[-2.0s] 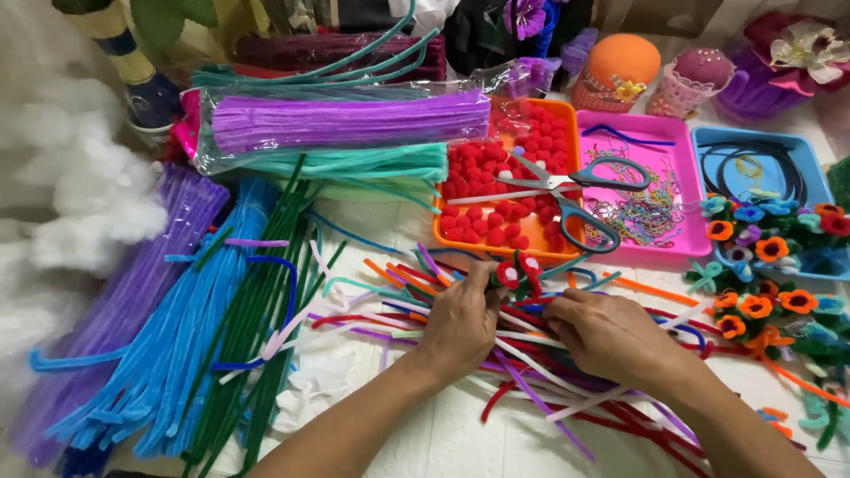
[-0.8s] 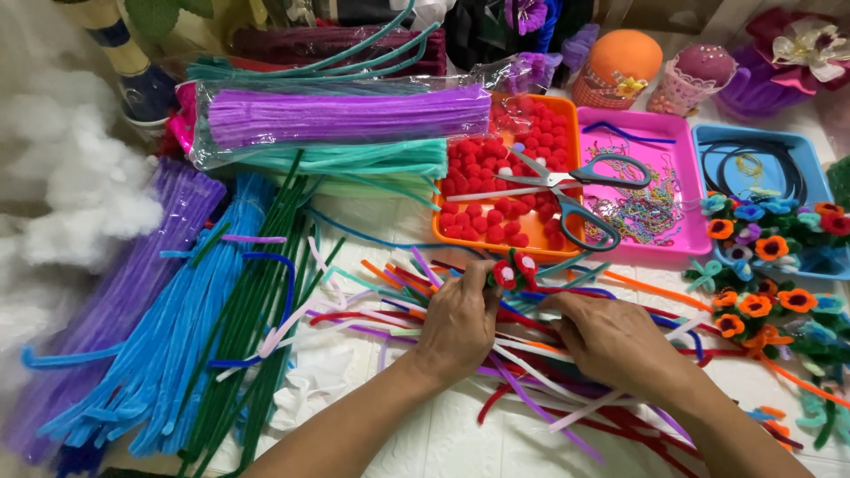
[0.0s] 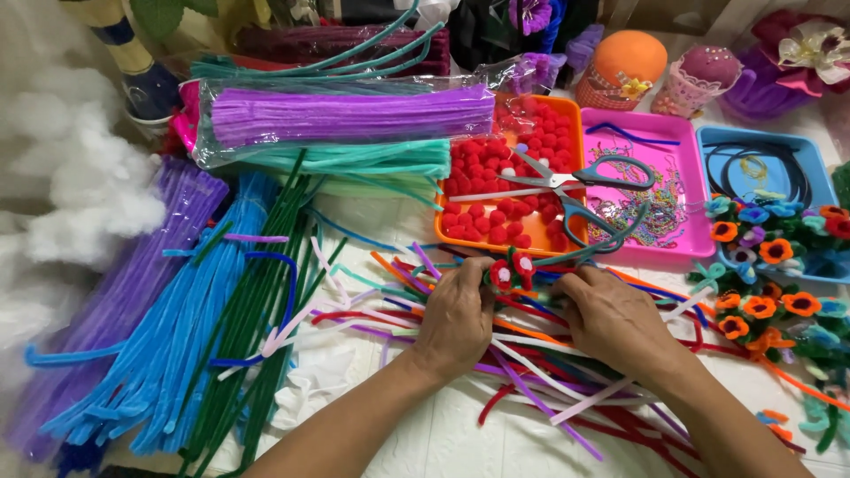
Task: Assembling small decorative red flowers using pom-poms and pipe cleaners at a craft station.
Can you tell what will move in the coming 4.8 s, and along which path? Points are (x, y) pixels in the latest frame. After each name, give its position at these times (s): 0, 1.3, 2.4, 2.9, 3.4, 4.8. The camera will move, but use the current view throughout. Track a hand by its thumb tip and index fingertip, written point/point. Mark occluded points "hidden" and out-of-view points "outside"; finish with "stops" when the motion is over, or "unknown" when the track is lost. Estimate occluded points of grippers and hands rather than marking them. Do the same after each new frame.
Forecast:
red pipe-cleaner flower bunch with green stem: (510, 274) (561, 170) (576, 174) (571, 177) (565, 178) (555, 180)
short dark green pipe cleaner piece: (558, 300) (639, 192) hidden hidden hidden hidden
left hand: (489, 288)/(496, 270) (556, 196)/(553, 180) (565, 205)/(569, 192) (566, 203)/(557, 187) (559, 203)/(551, 188) (543, 198)/(534, 182)
right hand: (564, 306)/(562, 295) (619, 190)/(611, 189) (599, 190)/(586, 198) (586, 193)/(577, 204) (580, 193)/(571, 203) (573, 192)/(576, 193)

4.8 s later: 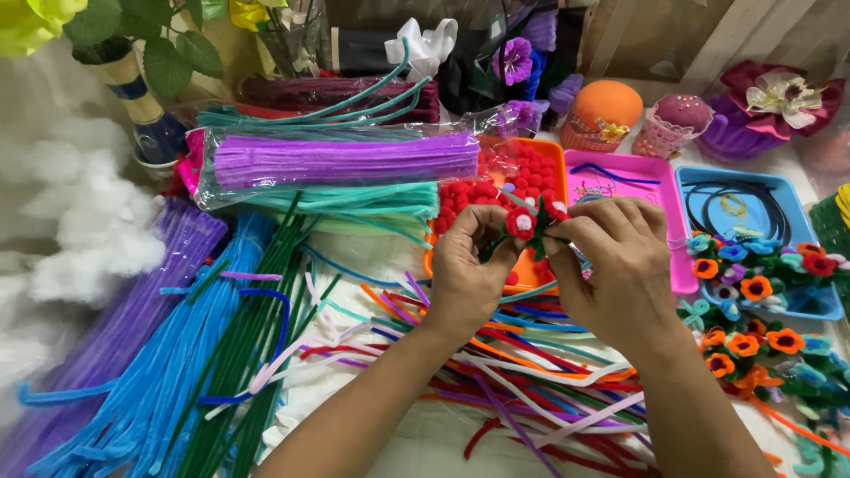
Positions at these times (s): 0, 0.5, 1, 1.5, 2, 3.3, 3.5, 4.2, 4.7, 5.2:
red pipe-cleaner flower bunch with green stem: (534, 223) (528, 222) (528, 225) (554, 260) (534, 225) (540, 225) (538, 225) (517, 212) (542, 233) (556, 246)
left hand: (524, 239)/(515, 225) (517, 229)/(509, 217) (515, 230)/(505, 215) (541, 261)/(535, 235) (516, 231)/(507, 218) (530, 237)/(510, 204) (531, 240)/(520, 225) (506, 220)/(509, 220) (538, 251)/(541, 243) (546, 263)/(548, 258)
right hand: (551, 234)/(553, 236) (555, 235)/(556, 243) (556, 260)/(537, 253) (560, 242)/(540, 250) (568, 225)/(553, 219) (554, 243)/(539, 219) (549, 242)/(535, 218) (564, 215)/(582, 169) (557, 242)/(552, 234) (564, 260)/(559, 247)

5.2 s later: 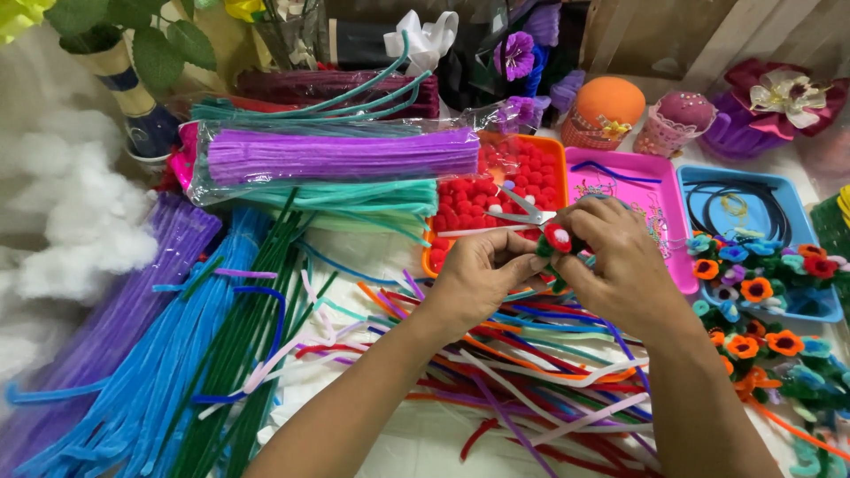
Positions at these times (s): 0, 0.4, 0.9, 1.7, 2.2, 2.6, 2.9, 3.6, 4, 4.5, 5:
red pipe-cleaner flower bunch with green stem: (555, 244) (538, 230) (541, 222) (537, 219) (528, 213) (525, 218) (521, 218) (515, 208) (527, 218) stops
left hand: (545, 262)/(547, 257) (532, 235)/(534, 233) (535, 240)/(527, 232) (528, 239)/(519, 224) (524, 230)/(514, 215) (520, 230)/(522, 223) (519, 231)/(524, 225) (510, 221)/(513, 214) (516, 230)/(520, 223) (526, 235)/(520, 224) (520, 230)/(507, 208)
right hand: (564, 258)/(558, 245) (547, 243)/(548, 234) (539, 238)/(547, 231) (536, 241)/(543, 245) (537, 247)/(540, 253) (545, 245)/(545, 252) (552, 240)/(550, 246) (538, 234)/(535, 225) (537, 238)/(540, 249) (542, 232)/(543, 235) (528, 233)/(532, 230)

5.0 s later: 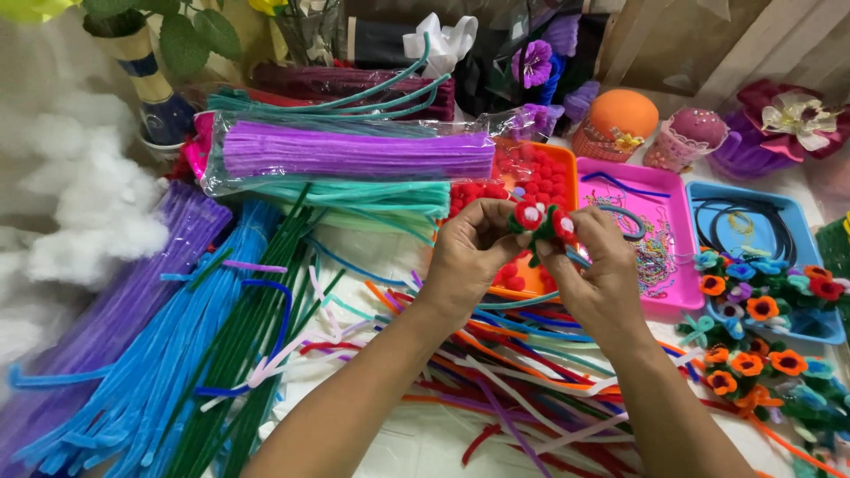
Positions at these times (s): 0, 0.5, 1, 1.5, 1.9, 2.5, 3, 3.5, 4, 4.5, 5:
red pipe-cleaner flower bunch with green stem: (542, 226) (552, 221) (545, 224) (542, 223) (540, 224) (544, 230) (541, 231) (542, 227) (541, 226) (525, 209) (536, 210)
left hand: (535, 237)/(523, 214) (535, 235)/(525, 193) (533, 242)/(526, 200) (535, 240)/(519, 197) (531, 242)/(510, 215) (530, 249)/(524, 213) (533, 253)/(516, 197) (537, 250)/(515, 190) (540, 249)/(538, 228) (528, 230)/(523, 222) (534, 229)/(536, 223)
right hand: (543, 240)/(547, 237) (542, 240)/(536, 232) (541, 243)/(533, 238) (541, 242)/(537, 241) (539, 242)/(530, 240) (544, 229)/(526, 229) (543, 247)/(532, 245) (553, 251)/(543, 254) (554, 247)/(539, 245) (555, 236)/(545, 223) (557, 237)/(563, 201)

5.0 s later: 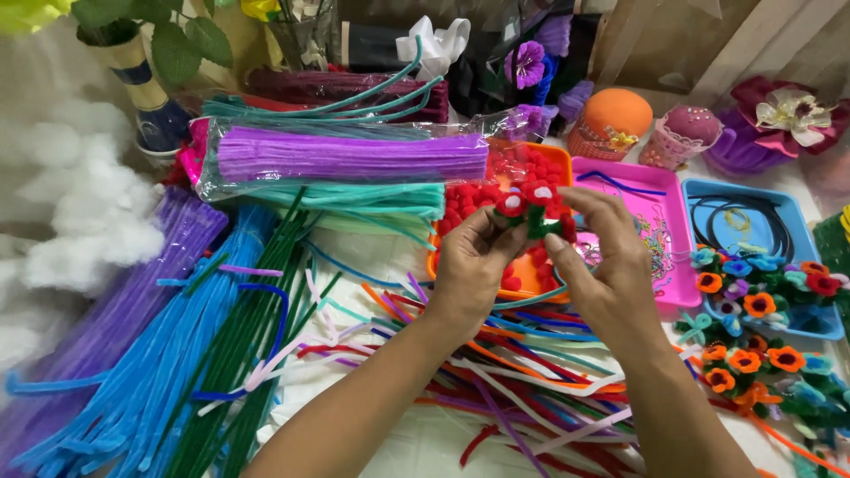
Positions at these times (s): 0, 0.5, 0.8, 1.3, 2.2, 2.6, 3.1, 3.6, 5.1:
red pipe-cleaner flower bunch with green stem: (530, 210) (538, 225) (544, 229) (542, 239) (545, 251) (519, 214) (518, 222) (537, 275) (543, 269)
left hand: (529, 228)/(530, 222) (531, 234)/(535, 226) (528, 252)/(533, 213) (538, 268)/(545, 236) (540, 268)/(554, 254) (521, 240)/(532, 220) (522, 250)/(533, 225) (517, 292)/(540, 284) (529, 278)/(551, 280)
right hand: (551, 236)/(557, 200) (551, 244)/(562, 243) (552, 243)/(561, 247) (562, 250)/(573, 246) (567, 257)/(568, 245) (529, 259)/(523, 271) (515, 255)/(504, 255) (559, 242)/(538, 213) (554, 269)/(529, 250)

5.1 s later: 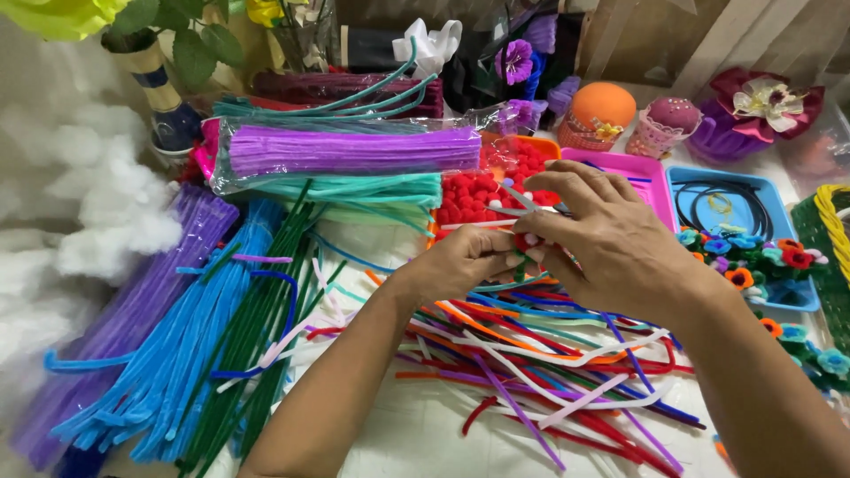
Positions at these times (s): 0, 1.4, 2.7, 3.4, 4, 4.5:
red pipe-cleaner flower bunch with green stem: (531, 247) (544, 224) (540, 219) (510, 206) (511, 209) (534, 234)
left hand: (519, 258)/(540, 259) (539, 254)/(533, 229) (536, 240)/(534, 223) (516, 233)/(518, 211) (517, 228)/(521, 216) (531, 254)/(529, 257)
right hand: (541, 245)/(517, 229) (553, 231)/(566, 235) (551, 231)/(553, 228) (540, 240)/(522, 249) (527, 232)/(510, 225) (548, 243)/(545, 236)

